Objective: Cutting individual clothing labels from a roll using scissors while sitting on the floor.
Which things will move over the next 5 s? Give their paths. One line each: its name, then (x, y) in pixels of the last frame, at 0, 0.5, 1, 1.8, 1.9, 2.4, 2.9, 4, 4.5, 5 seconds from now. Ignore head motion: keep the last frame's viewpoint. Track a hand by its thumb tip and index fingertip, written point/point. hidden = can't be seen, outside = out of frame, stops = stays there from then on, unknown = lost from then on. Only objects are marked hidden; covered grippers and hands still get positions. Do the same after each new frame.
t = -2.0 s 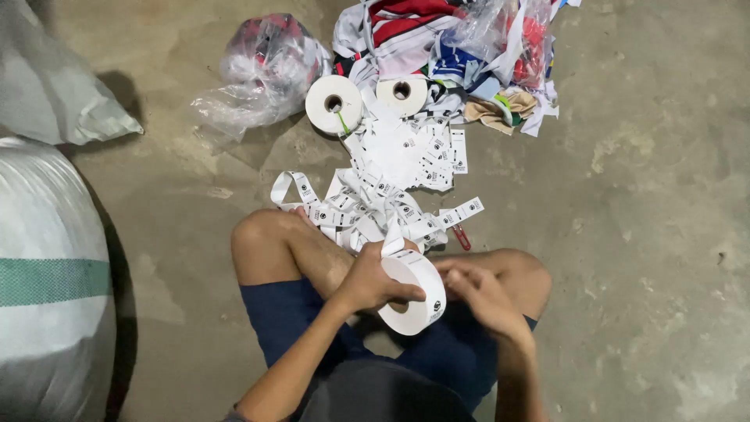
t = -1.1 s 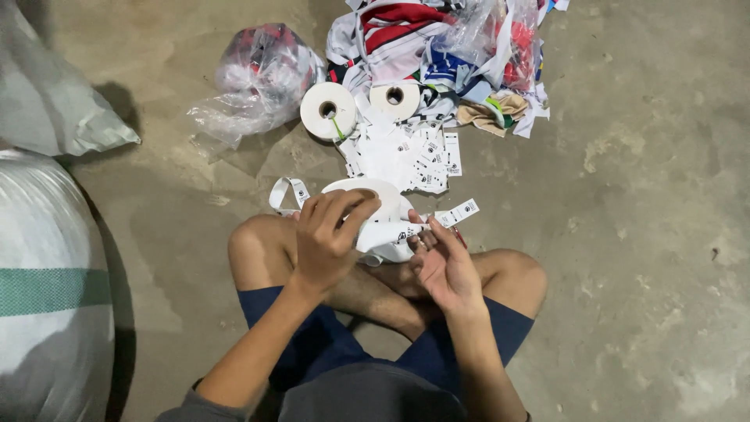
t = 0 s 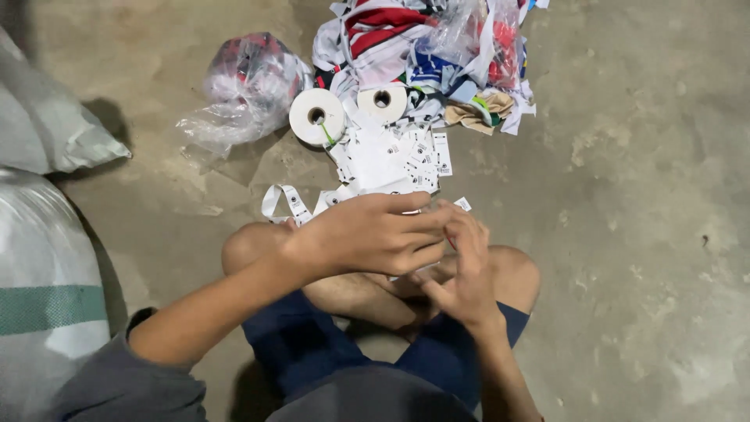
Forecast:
small white label roll: (412, 218) (434, 223) (447, 213) (435, 220) (440, 219) (451, 212) (476, 204) (495, 191) (485, 177) (408, 216)
long unrolled strip of printed labels: (334, 202) (325, 218) (353, 221) (345, 218) (350, 217) (356, 224) (351, 218) (357, 219) (359, 228) (341, 216)
left hand: (448, 229)/(435, 241) (427, 252)/(454, 164) (432, 261)/(417, 263) (420, 249)/(404, 256) (424, 265)/(408, 266) (428, 276)/(420, 252) (413, 251)/(399, 249) (398, 250)/(401, 239) (427, 267)/(421, 244) (412, 222)/(420, 215)
right hand: (404, 271)/(434, 225) (461, 239)/(436, 219) (458, 212)/(446, 213) (447, 229)/(431, 228) (450, 232)/(433, 229) (477, 228)/(453, 217) (482, 215)/(481, 206) (534, 208)/(506, 186) (529, 197)/(494, 180) (406, 251)/(410, 220)

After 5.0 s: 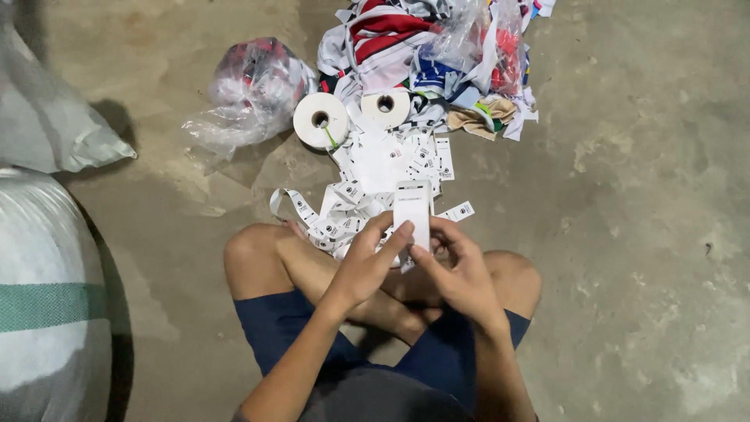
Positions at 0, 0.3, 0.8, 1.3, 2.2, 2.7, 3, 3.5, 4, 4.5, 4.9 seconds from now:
small white label roll: (411, 217) (412, 216) (310, 171) (304, 166) stops
long unrolled strip of printed labels: (342, 217) (342, 217) (366, 228) (361, 223) (361, 232) (360, 237) (343, 253) (337, 247) (339, 250) (310, 253) (302, 246)
left hand: (416, 223)/(424, 216) (417, 230)/(418, 221) (332, 175)/(311, 170) (320, 181)/(308, 169) (324, 219)/(327, 207) (344, 207)/(348, 209) (359, 208)/(368, 196) (406, 283)/(395, 253) (356, 238)/(331, 241) (323, 233)/(290, 223) (370, 319)/(364, 286)
right hand: (409, 252)/(413, 222) (400, 261)/(419, 228) (409, 236)/(438, 225) (398, 235)/(403, 222) (418, 240)/(422, 243) (392, 241)/(412, 230) (343, 291)/(340, 294) (463, 223)/(458, 224) (450, 243)/(459, 241) (455, 247)/(459, 236) (452, 246)/(452, 234)

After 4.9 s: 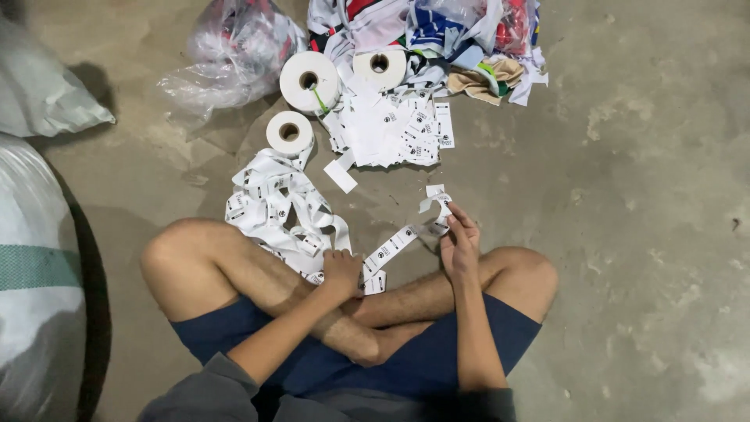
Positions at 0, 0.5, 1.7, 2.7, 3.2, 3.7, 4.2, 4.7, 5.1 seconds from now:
long unrolled strip of printed labels: (287, 217) (291, 218) (291, 210) (290, 209) (289, 207) (286, 205) stops
red thread snips: (452, 212) (452, 212) (452, 212) (452, 212) (448, 203) (428, 226) (412, 236) stops
left hand: (362, 297)/(356, 263) (360, 285)/(359, 286) (378, 215)/(378, 214) (393, 234)/(392, 217) (388, 226)/(390, 216) (389, 234)/(390, 215) (395, 235)/(399, 215) stops
right hand: (450, 218)/(450, 206) (445, 219)/(445, 206) (387, 246)/(384, 235) (398, 227)/(399, 232) (449, 209)/(454, 207) (431, 222)/(422, 221) (413, 238)/(408, 234) stops

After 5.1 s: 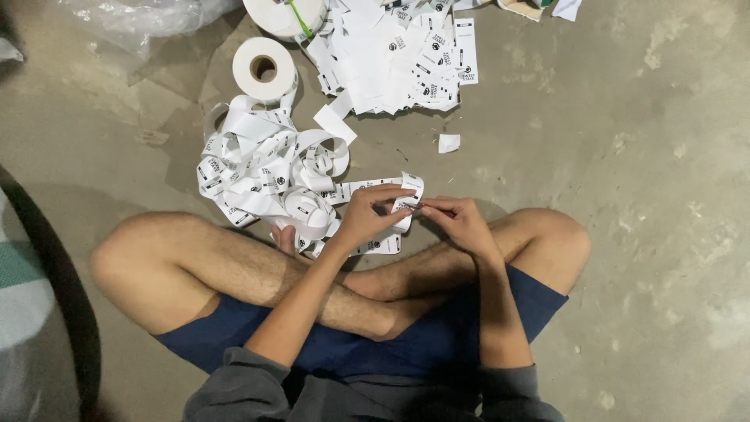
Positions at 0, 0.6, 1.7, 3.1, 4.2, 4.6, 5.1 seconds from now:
red thread snips: (425, 207) (425, 209) (426, 209) (425, 210) (426, 205) (460, 169) (453, 82)
single cut white label: hidden hidden hidden hidden hidden (432, 170) (427, 89)
left hand: (411, 212)/(414, 190) (411, 212)/(415, 191) (412, 214)/(416, 194) (414, 216)/(418, 195) (411, 213)/(414, 188) (415, 218)/(420, 194) (378, 189)/(372, 176)
right hand: (422, 207)/(414, 202) (422, 208)/(414, 202) (425, 210)/(416, 203) (421, 209)/(412, 201) (427, 205)/(420, 203) (433, 172)/(438, 185) (436, 90)/(436, 101)

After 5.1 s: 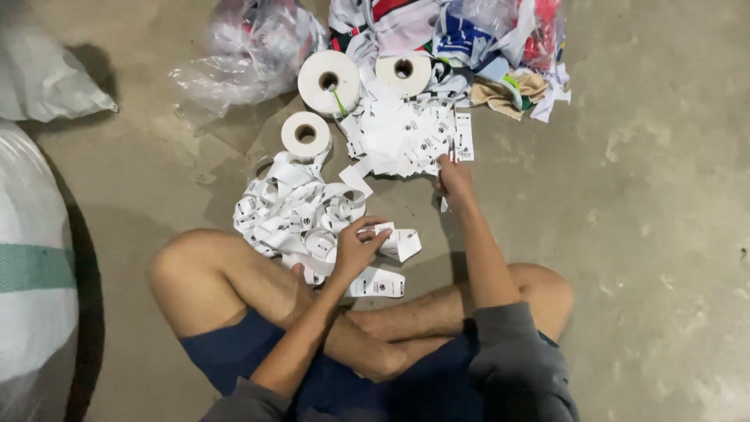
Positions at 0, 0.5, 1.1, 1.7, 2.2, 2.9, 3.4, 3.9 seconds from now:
long unrolled strip of printed labels: (299, 215) (287, 258) (289, 289) (305, 208) (315, 163) (309, 175) (320, 170) (322, 149)
red thread snips: (452, 154) (464, 216) (624, 167) (588, 123) (517, 143) (543, 154) (537, 166) (506, 181)
left hand: (389, 231)/(384, 220) (424, 209)/(413, 187) (464, 233)/(437, 173) (489, 181)/(475, 104) (448, 122)/(465, 95) (474, 137)/(476, 102) (474, 147)/(477, 119) (462, 153)/(475, 125)
right hand: (438, 159)/(438, 168) (416, 241)/(456, 238) (509, 176)/(579, 205) (493, 132)/(557, 158) (457, 157)/(503, 170) (473, 153)/(522, 181) (500, 162)/(519, 187) (498, 183)/(482, 168)

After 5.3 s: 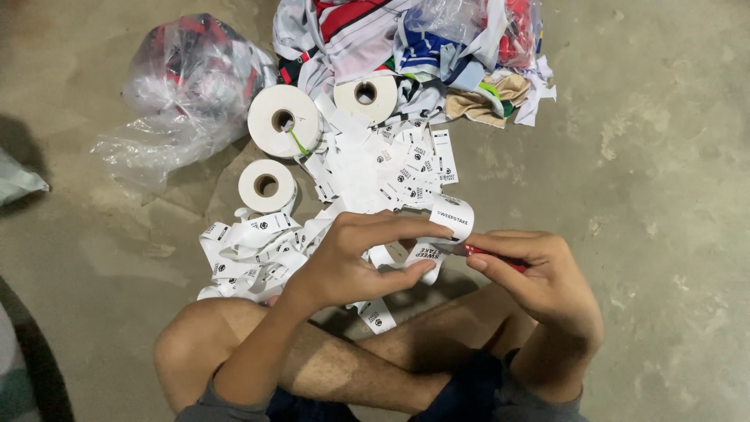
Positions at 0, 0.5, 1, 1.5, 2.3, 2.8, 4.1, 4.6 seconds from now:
long unrolled strip of printed labels: (260, 256) (260, 255) (260, 255) (272, 262) (260, 258) (275, 260) (263, 255) (262, 253)
red thread snips: (480, 253) (479, 255) (479, 262) (499, 235) (489, 228) (523, 192) (483, 253) (485, 255)
left hand: (432, 264)/(449, 234) (436, 266)/(454, 235) (437, 271)/(459, 242) (398, 196)/(391, 139) (430, 226)/(407, 187) (457, 254)/(473, 218) (432, 251)/(440, 222) (438, 264)/(451, 234)
right hand: (472, 258)/(453, 240) (468, 260)/(447, 242) (463, 264)/(442, 247) (499, 240)/(486, 222) (441, 246)/(444, 237) (487, 199)/(489, 194) (480, 252)/(458, 236) (474, 256)/(452, 238)

